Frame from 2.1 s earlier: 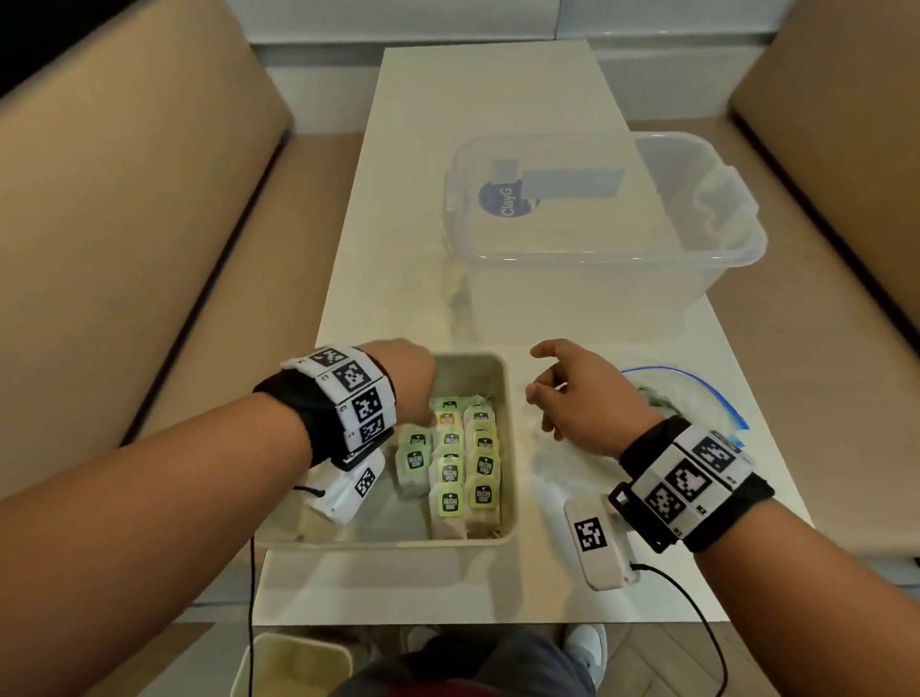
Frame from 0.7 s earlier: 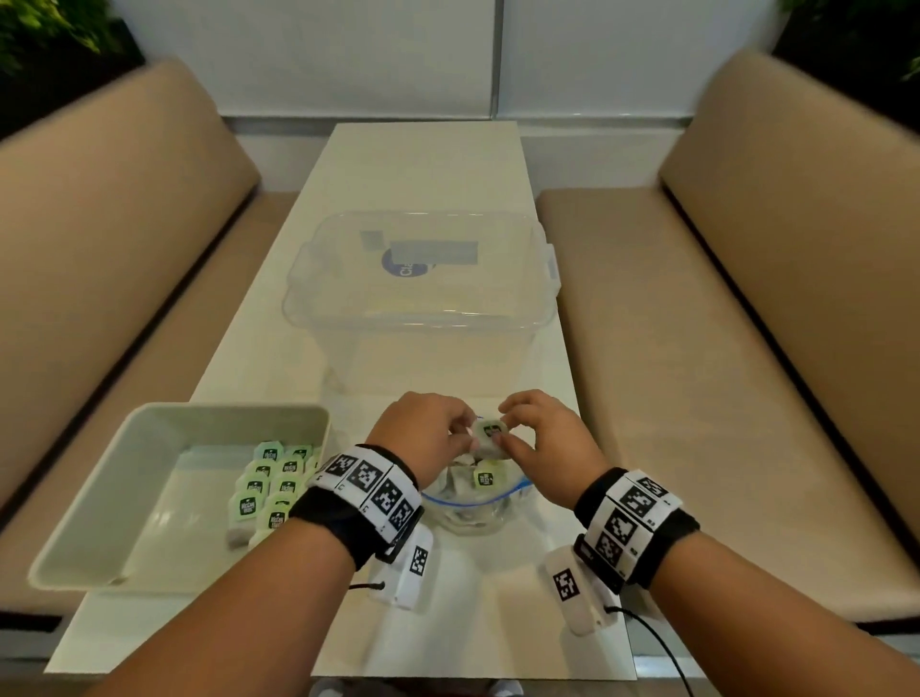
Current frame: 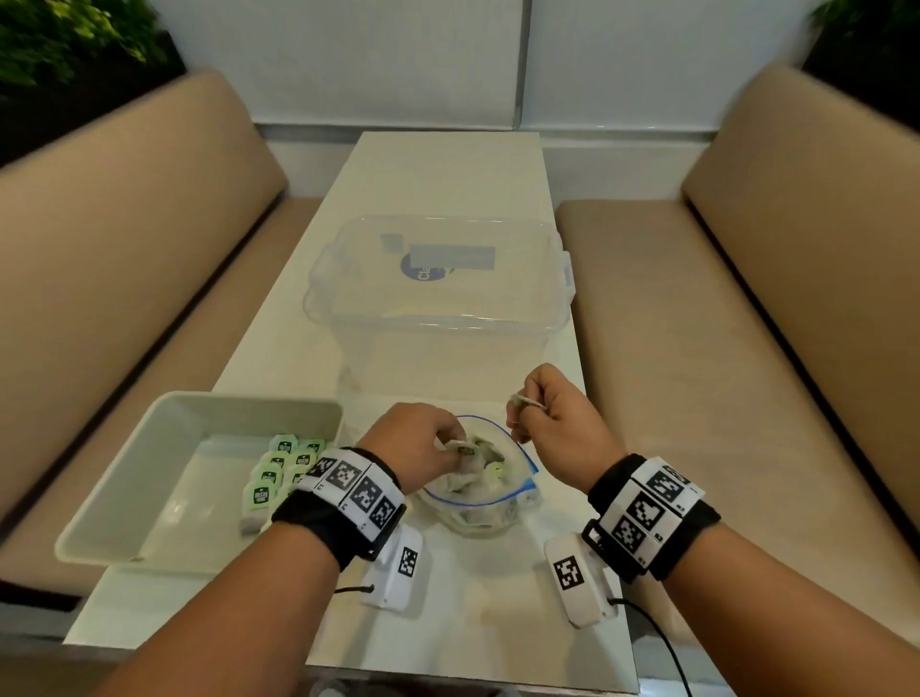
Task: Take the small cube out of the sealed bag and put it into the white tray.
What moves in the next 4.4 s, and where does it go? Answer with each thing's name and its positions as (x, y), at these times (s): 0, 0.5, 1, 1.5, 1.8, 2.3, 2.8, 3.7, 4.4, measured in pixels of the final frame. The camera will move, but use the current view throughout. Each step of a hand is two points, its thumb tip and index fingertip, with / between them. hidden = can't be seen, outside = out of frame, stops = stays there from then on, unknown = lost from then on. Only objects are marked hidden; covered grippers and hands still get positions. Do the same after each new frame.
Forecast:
small green-labelled packet: (526, 401) (509, 406) (488, 411) (401, 385) (368, 382) (374, 398) (366, 415) (355, 401) (374, 414)
small green-labelled packet: (463, 450) (455, 429) hidden hidden hidden (320, 398) (302, 413) (226, 467) (240, 541)
small green-labelled packet: hidden hidden (428, 394) (331, 382) (257, 390) (227, 521) (251, 517) stops
left hand: (464, 457)/(462, 450) (458, 438)/(459, 431) (416, 394)/(422, 389) (325, 371)/(335, 377) (254, 384)/(255, 380) (229, 516)/(241, 502) (249, 507)/(255, 486) (232, 463)/(243, 456) (238, 518)/(240, 515)
right hand: (527, 409)/(532, 410) (486, 425)/(476, 408) (451, 429)/(462, 421) (336, 395)/(345, 393) (328, 394)/(318, 393) (320, 410)/(320, 414) (300, 420)/(310, 424) (311, 420)/(309, 405) (347, 435)/(331, 409)

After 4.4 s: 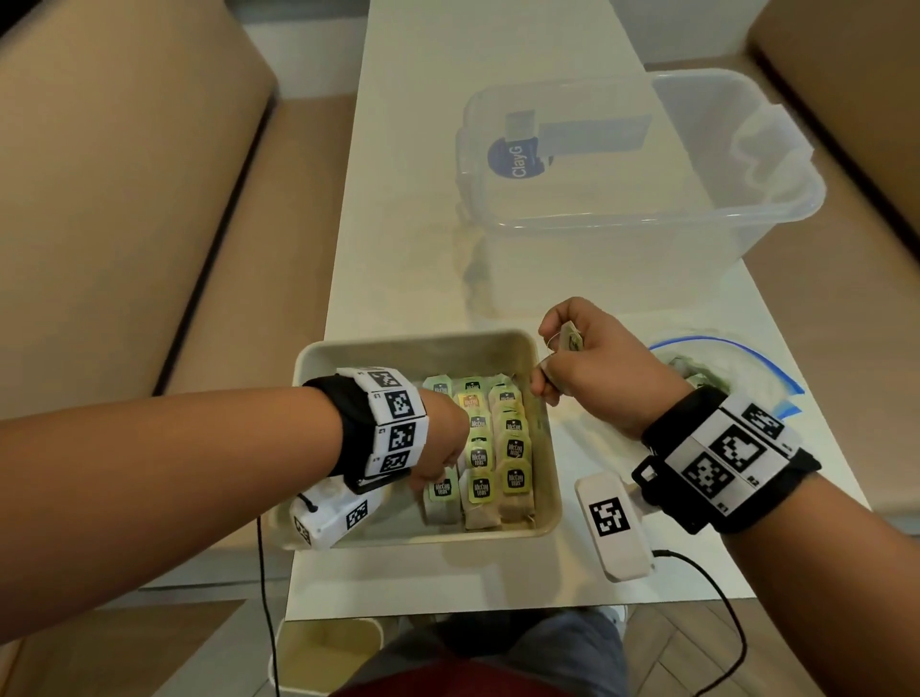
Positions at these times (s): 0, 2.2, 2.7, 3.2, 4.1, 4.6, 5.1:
clear zip bag with blue seal: (722, 377) (722, 377) (722, 377) (719, 415) (736, 409) (741, 393) (741, 393)
small green-labelled packet: (568, 341) (409, 393) stops
small green-labelled packet: hidden hidden hidden hidden hidden (801, 369) (699, 304)
small green-labelled packet: hidden hidden hidden hidden hidden (758, 344) (702, 295)
right hand: (564, 368)/(543, 341) (524, 365)/(525, 334) (715, 349)/(698, 339) (750, 430)/(707, 379) (755, 417)/(710, 360) (748, 369)/(725, 321) (676, 323)/(712, 310)

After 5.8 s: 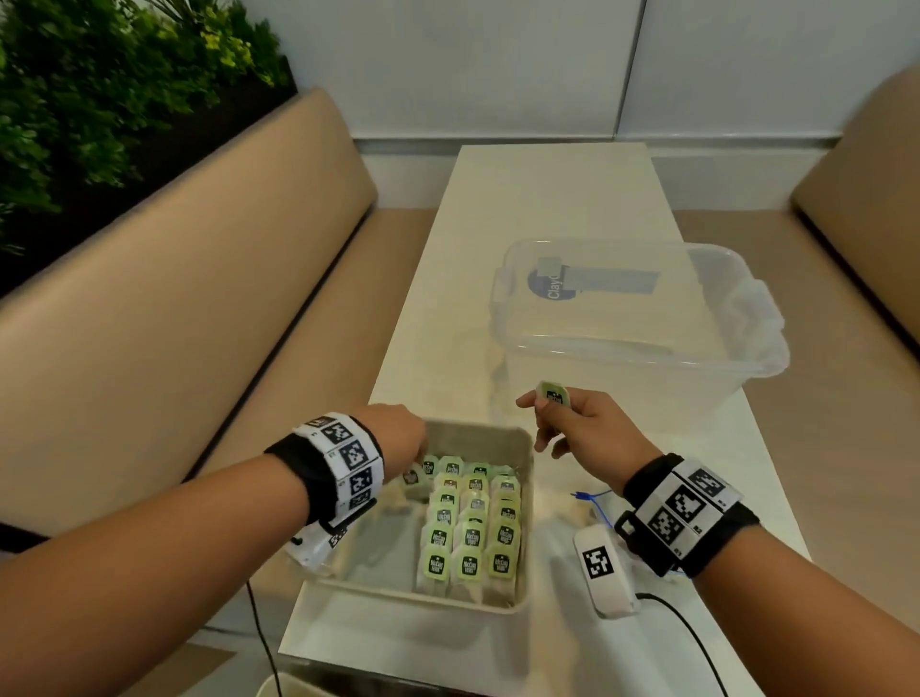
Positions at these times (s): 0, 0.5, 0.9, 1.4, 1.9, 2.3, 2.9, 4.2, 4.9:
clear zip bag with blue seal: (611, 506) (611, 506) (611, 506) (611, 506) (611, 506) (611, 506) (611, 506) (661, 523) (667, 545)
small green-labelled packet: (553, 397) (546, 430) (492, 437) (463, 435) (441, 438) (444, 420) (404, 515) (423, 507) (423, 507)
left hand: (404, 453)/(411, 458) (424, 454)/(419, 465) (437, 466)/(434, 442) (456, 416)/(460, 412) (438, 422)/(451, 416) (440, 403)/(441, 401) (407, 495)/(411, 486) (654, 506)/(690, 492) (626, 537)/(656, 517)
right hand: (539, 398)/(520, 409) (559, 420)/(535, 437) (494, 427)/(499, 440) (463, 448)/(467, 438) (486, 443)/(466, 415) (445, 433)/(453, 431) (524, 471)/(532, 440) (713, 559)/(694, 481) (706, 572)/(686, 507)

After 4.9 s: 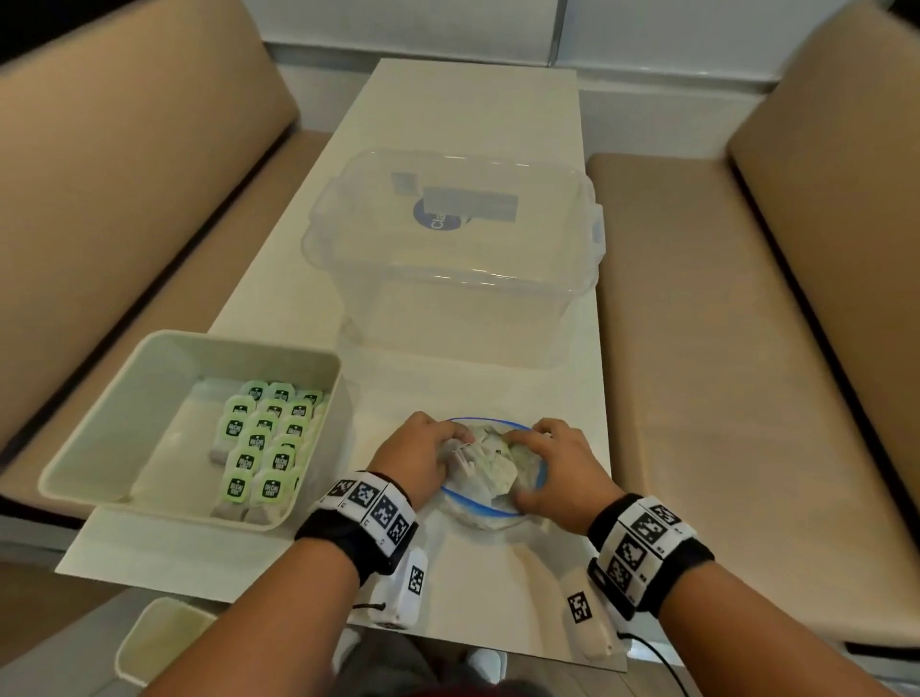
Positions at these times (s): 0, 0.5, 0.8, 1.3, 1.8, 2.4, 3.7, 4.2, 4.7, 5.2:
clear zip bag with blue seal: (486, 473) (484, 471) (461, 465) stops
small green-labelled packet: hidden hidden (475, 443) (453, 411) (386, 397) (213, 315) (142, 440) (167, 432) stops
small green-labelled packet: hidden hidden hidden (517, 409) (443, 382) (306, 319) (249, 350) (267, 356) (235, 342) (218, 338)
left hand: (438, 463)/(472, 445) (459, 477)/(461, 462) (471, 425)/(475, 422) (438, 385)/(441, 366) (393, 383)/(410, 385) (236, 313)/(236, 316) (166, 432)/(186, 424) (207, 431)/(199, 410) (236, 333)/(246, 326) (213, 319)/(208, 318)
right hand: (504, 496)/(504, 436) (502, 493)/(502, 433) (480, 484)/(484, 434) (514, 420)/(529, 437) (419, 389)/(398, 379) (271, 318)/(269, 326) (259, 336)/(238, 345) (276, 356)/(271, 350) (242, 353)/(248, 353) (244, 354)/(255, 343)

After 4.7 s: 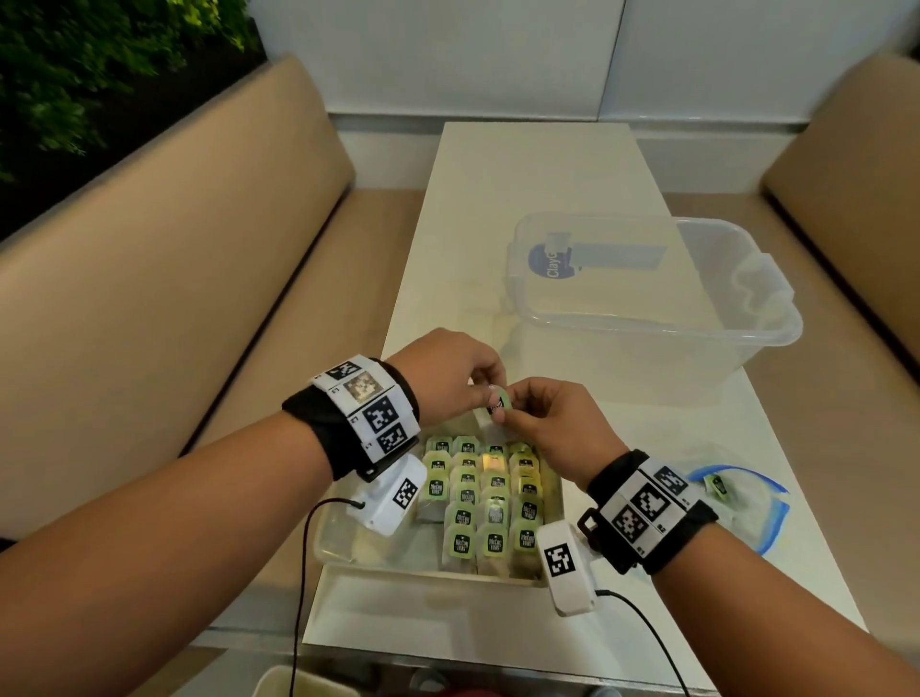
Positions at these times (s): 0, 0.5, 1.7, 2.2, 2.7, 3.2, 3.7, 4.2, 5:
clear zip bag with blue seal: (740, 504) (740, 504) (740, 504) (725, 514) (707, 516) (716, 520) stops
small green-labelled packet: (497, 404) (480, 401) hidden (428, 513) stops
small green-labelled packet: hidden hidden hidden hidden hidden (707, 488) (722, 480) (716, 471) (447, 473)
small green-labelled packet: hidden hidden hidden hidden (739, 493) (777, 475) (792, 481) (809, 487) hidden
left hand: (502, 395)/(500, 387) (475, 384)/(470, 383) (540, 437)/(515, 425) (685, 491)/(697, 483) (695, 484)/(694, 476) (727, 505)/(711, 485) (719, 470)/(730, 478) (729, 459)/(727, 457) (434, 467)/(439, 465)
right hand: (495, 413)/(498, 413) (497, 414)/(500, 403) (649, 425)/(636, 416) (738, 504)/(725, 496) (720, 534)/(694, 472) (751, 466)/(750, 466) (783, 482)/(810, 492) (720, 479)/(730, 478) (629, 443)/(609, 436)

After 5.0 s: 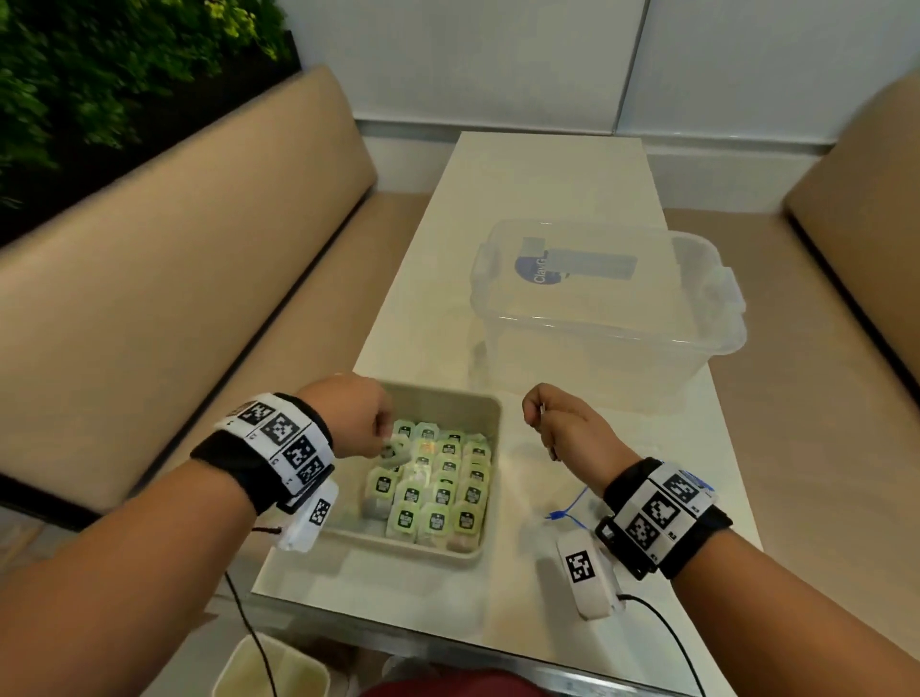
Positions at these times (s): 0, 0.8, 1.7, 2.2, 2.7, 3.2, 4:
clear zip bag with blue seal: (597, 510) (597, 510) (597, 510) (597, 510) (597, 510) (636, 518) (638, 516)
small green-labelled packet: (390, 448) (382, 497) stops
small green-labelled packet: hidden (480, 419) (414, 426) (376, 512) stops
left hand: (378, 441)/(384, 441) (390, 480)/(394, 463) (415, 416)/(417, 415) (376, 499)/(383, 492) (456, 463)/(459, 442) (622, 484)/(634, 483) (610, 482)/(615, 471)
right hand: (552, 432)/(535, 425) (488, 416)/(485, 414) (456, 418)/(469, 398) (495, 456)/(504, 424) (537, 437)/(537, 424) (656, 502)/(644, 485) (667, 515)/(653, 471)

